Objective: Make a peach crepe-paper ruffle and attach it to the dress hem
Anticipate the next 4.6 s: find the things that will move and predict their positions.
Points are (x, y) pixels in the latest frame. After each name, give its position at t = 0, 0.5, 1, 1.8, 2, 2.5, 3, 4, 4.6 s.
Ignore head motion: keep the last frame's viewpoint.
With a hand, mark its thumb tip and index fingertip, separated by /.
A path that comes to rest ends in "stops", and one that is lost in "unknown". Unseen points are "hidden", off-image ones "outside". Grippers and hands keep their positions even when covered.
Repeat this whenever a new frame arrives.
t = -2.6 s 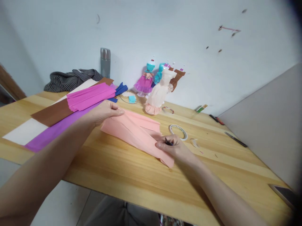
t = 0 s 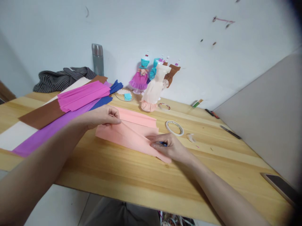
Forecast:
peach crepe paper sheet: (131, 131) (130, 131) (132, 143) (130, 131) (133, 143) (147, 135) (142, 130) stops
dark blue thread snips: (162, 144) (162, 144) (162, 145) (161, 145) (161, 145) (172, 134) (167, 136) (166, 137) (164, 138)
left hand: (121, 124)/(115, 124) (117, 109)/(116, 111) (146, 139)/(137, 140) (120, 110)/(121, 112) (142, 135)/(144, 134) (142, 141)/(140, 143) stops
right hand: (151, 146)/(150, 149) (150, 146)/(157, 153) (150, 146)/(161, 153) (148, 147)/(163, 150) (148, 148)/(161, 152) (170, 139)/(162, 136) (164, 139)/(164, 139) (164, 139)/(163, 137) (162, 141)/(161, 138)

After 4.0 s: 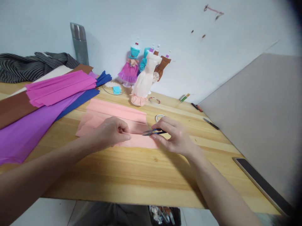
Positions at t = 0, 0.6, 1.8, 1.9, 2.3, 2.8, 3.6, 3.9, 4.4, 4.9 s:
dark blue thread snips: (154, 132) (152, 133) (144, 135) (144, 134) (144, 135) (145, 135) (144, 134) (143, 135) (142, 135) (141, 135)
right hand: (153, 135)/(152, 132) (151, 136)/(150, 133) (147, 139)/(140, 131) (147, 139)/(140, 131) (147, 139)/(140, 131) (147, 139)/(140, 133) (146, 139)/(140, 131) (146, 139)/(139, 132) stops

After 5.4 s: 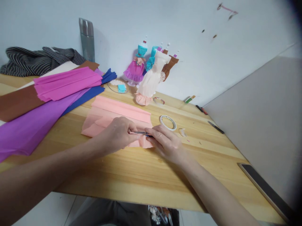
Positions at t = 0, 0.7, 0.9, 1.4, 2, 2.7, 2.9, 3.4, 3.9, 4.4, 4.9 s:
left hand: (140, 135)/(131, 142) (142, 138)/(139, 141) (136, 138)/(136, 132) (123, 132)/(120, 134) (125, 137)/(124, 138) (126, 137)/(124, 139) (127, 137)/(125, 139) (128, 138)/(127, 141) (129, 138)/(126, 141) (130, 138)/(126, 141) (132, 138)/(126, 142)

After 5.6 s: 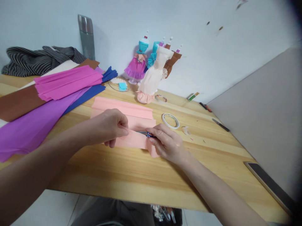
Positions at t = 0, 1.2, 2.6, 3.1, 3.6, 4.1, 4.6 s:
left hand: (126, 135)/(122, 137) (129, 136)/(125, 141) (132, 137)/(127, 143) (132, 137)/(127, 143) (132, 137)/(127, 142) (132, 138)/(130, 144) (126, 133)/(130, 131)

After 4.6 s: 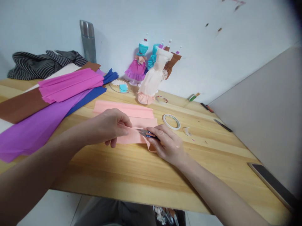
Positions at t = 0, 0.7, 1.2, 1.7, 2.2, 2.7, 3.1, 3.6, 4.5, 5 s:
peach crepe paper sheet: (134, 124) (130, 133) (127, 128) (131, 126) (133, 127) (133, 127) (133, 127) (133, 127) (132, 122) (131, 119)
dark blue thread snips: (149, 134) (145, 125) (154, 123) (156, 119) (162, 126) (161, 126) (161, 126) (156, 124) (157, 122) (162, 122)
left hand: (127, 134)/(131, 132) (125, 132)/(132, 126) (117, 118)/(109, 120) (128, 118)/(126, 119) (127, 118)/(124, 118) (127, 118)/(125, 118) (127, 118)/(125, 118) (128, 116)/(125, 116) (130, 111)/(128, 112) (130, 109)/(126, 109)
right hand: (151, 138)/(145, 130) (133, 134)/(141, 135) (142, 129)/(151, 132) (154, 122)/(152, 125) (158, 129)/(154, 125) (159, 129)/(155, 125) (159, 130)/(155, 126) (157, 127)/(152, 122) (156, 126)/(150, 119) (159, 124)/(152, 119)

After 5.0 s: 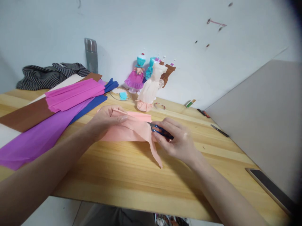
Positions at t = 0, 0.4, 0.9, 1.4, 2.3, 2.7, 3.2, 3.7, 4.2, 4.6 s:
peach crepe paper sheet: (131, 127) (133, 128) (134, 130) (134, 131) (134, 132) (133, 132) (133, 132) (134, 134) stops
dark blue thread snips: (159, 130) (159, 129) (156, 129) (156, 129) (153, 129) (153, 129) (152, 129) (151, 129) (150, 129) (148, 129)
left hand: (130, 118)/(126, 118) (133, 121)/(127, 121) (135, 124)/(130, 124) (134, 124)/(130, 124) (137, 126)/(132, 126) (137, 125)/(132, 126) (137, 125)/(132, 125) (139, 127)/(134, 127) (140, 128)/(135, 129) (140, 128)/(136, 130)
right hand: (156, 132)/(150, 127) (156, 131)/(151, 127) (155, 132)/(148, 125) (155, 132)/(149, 127) (152, 132)/(147, 127) (152, 132)/(147, 127) (154, 131)/(146, 127) (153, 131)/(145, 128) stops

